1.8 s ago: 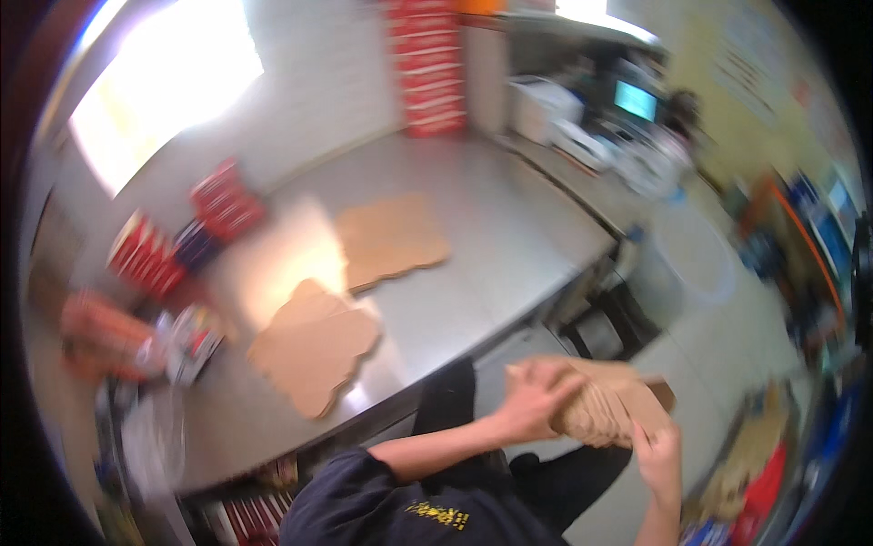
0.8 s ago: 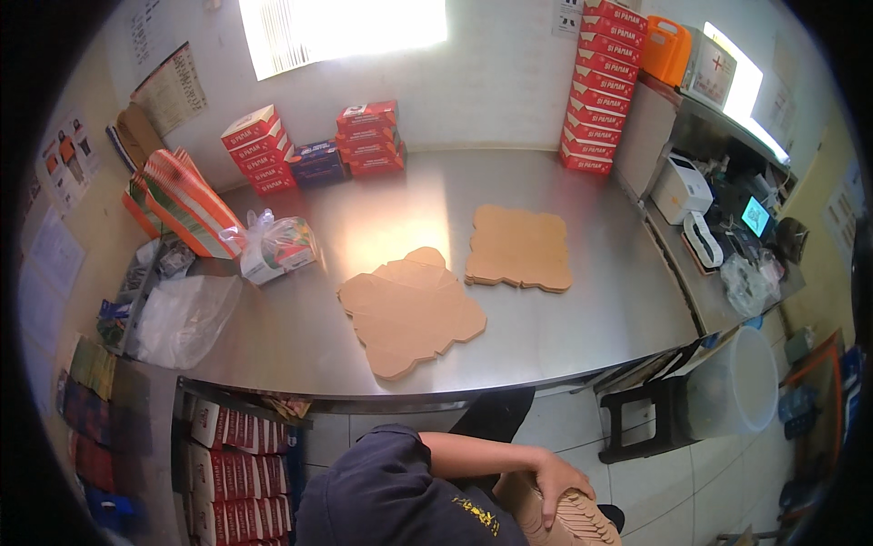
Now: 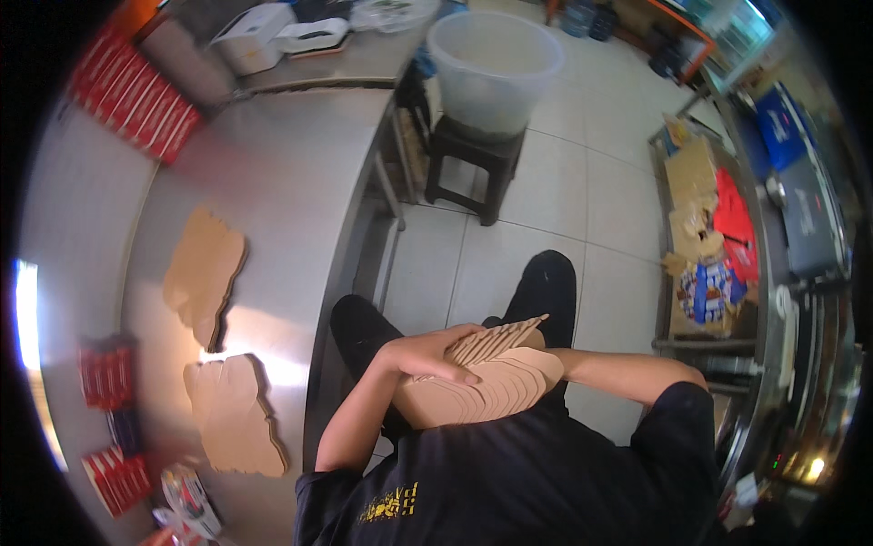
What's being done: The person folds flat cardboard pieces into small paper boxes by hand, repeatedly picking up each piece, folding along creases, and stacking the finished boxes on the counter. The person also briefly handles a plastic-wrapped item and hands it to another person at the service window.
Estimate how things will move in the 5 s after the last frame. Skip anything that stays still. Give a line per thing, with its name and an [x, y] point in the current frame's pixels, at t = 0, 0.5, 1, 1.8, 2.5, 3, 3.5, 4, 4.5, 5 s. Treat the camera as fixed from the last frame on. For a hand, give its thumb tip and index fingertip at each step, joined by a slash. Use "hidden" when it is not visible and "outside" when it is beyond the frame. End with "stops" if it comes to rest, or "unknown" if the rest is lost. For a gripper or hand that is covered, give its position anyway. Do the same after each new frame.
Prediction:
stack of nested brown paper boxes: [480, 378] [469, 372] [475, 365] [497, 364] [238, 212] [248, 149] stops
brown die-cut cardboard sheet: [202, 273] [202, 273] [202, 273] [202, 273] [202, 273] [202, 273] [201, 266] [193, 258] [191, 310] [436, 291]
left hand: [477, 387]/[491, 340] [463, 370]/[482, 331] [463, 364]/[486, 335] [477, 356]/[487, 313] [280, 218]/[205, 239] [256, 247]/[221, 247] [213, 278]/[210, 276] [206, 279]/[204, 292] [186, 346]/[171, 336] [418, 291]/[413, 284]
right hand: [480, 381]/[460, 353] [463, 384]/[445, 361] [467, 377]/[452, 352] [493, 351]/[481, 341] [530, 313]/[540, 289] [536, 312]/[546, 286] [536, 307]/[544, 282] [537, 307]/[545, 282] [524, 308]/[530, 288] [537, 264]/[551, 233]

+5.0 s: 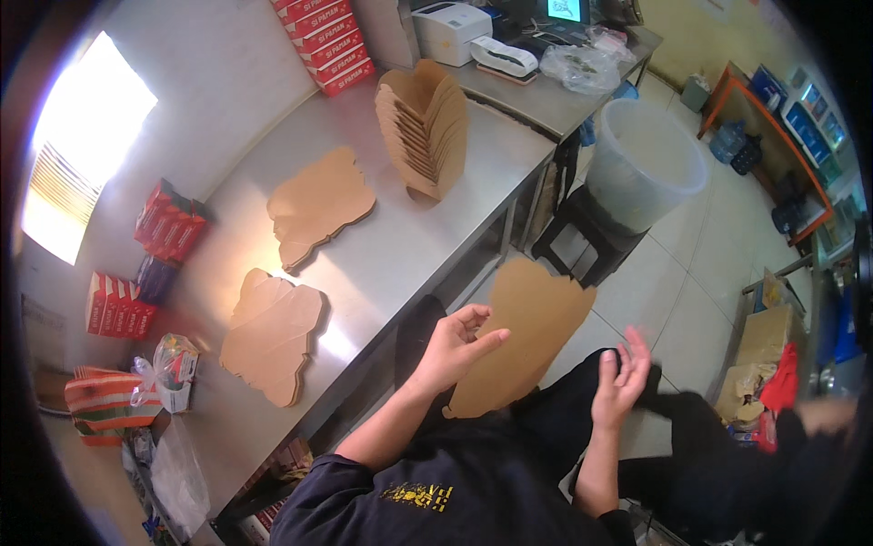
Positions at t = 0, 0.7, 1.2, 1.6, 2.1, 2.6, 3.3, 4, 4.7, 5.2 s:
brown die-cut cardboard sheet: [521, 334] [520, 376] [517, 377] [528, 367] [510, 357] [524, 339] [518, 339] [513, 387] [515, 379] [516, 332]
left hand: [505, 326]/[503, 318] [528, 347]/[531, 332] [521, 354]/[526, 333] [527, 355]/[525, 323] [509, 327]/[500, 321] [518, 357]/[518, 349] [501, 326]/[514, 318] [517, 383]/[517, 345] [516, 360]/[507, 335] [505, 325]/[520, 327]
right hand: [608, 353]/[631, 333] [507, 371]/[540, 319] [522, 355]/[526, 343] [555, 333]/[541, 343] [540, 338]/[537, 336] [559, 324]/[559, 328] [501, 377]/[519, 340] [510, 366]/[533, 339] [527, 354]/[530, 351] [517, 371]/[522, 359]

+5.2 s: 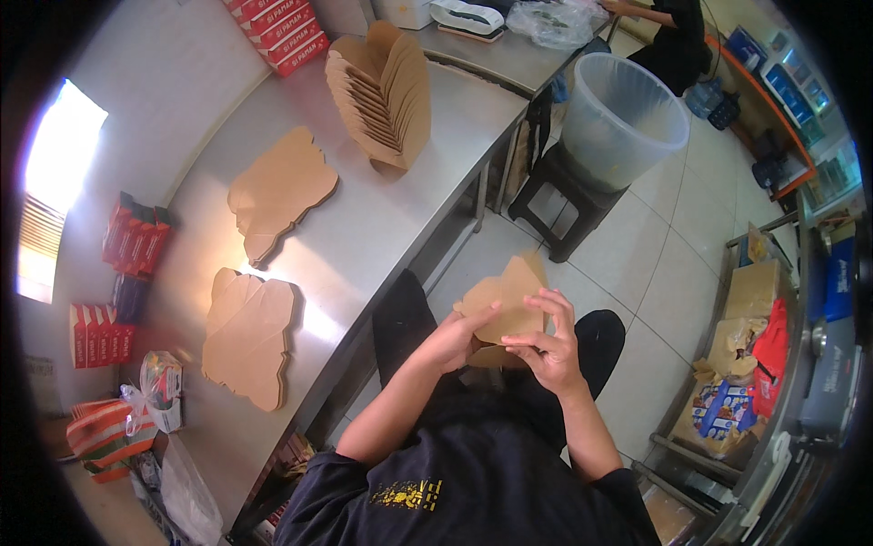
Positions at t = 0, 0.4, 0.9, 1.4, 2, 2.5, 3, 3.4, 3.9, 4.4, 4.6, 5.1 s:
brown die-cut cardboard sheet: [505, 308] [514, 292] [509, 286] [507, 274] [499, 281] [499, 275] [499, 280] [495, 277] [503, 287] [514, 286] [519, 288] [508, 281]
left hand: [491, 298]/[506, 297] [501, 302]/[512, 300] [489, 295]/[507, 290] [480, 279]/[498, 270] [482, 293]/[502, 289] [483, 299]/[505, 296] [481, 299]/[498, 294] [483, 310]/[498, 305] [484, 311]/[502, 311] [507, 325]/[511, 312] [506, 320]/[514, 312] [495, 321]/[512, 303]
right hand: [508, 346]/[513, 333] [516, 321]/[525, 333] [528, 321]/[529, 331] [518, 339]/[522, 326] [518, 313]/[527, 323] [517, 311]/[532, 307] [517, 318]/[519, 322] [517, 322]/[520, 321] [517, 328]/[524, 328] [535, 326]/[538, 326] [536, 328]/[540, 328] [531, 319]/[543, 306]

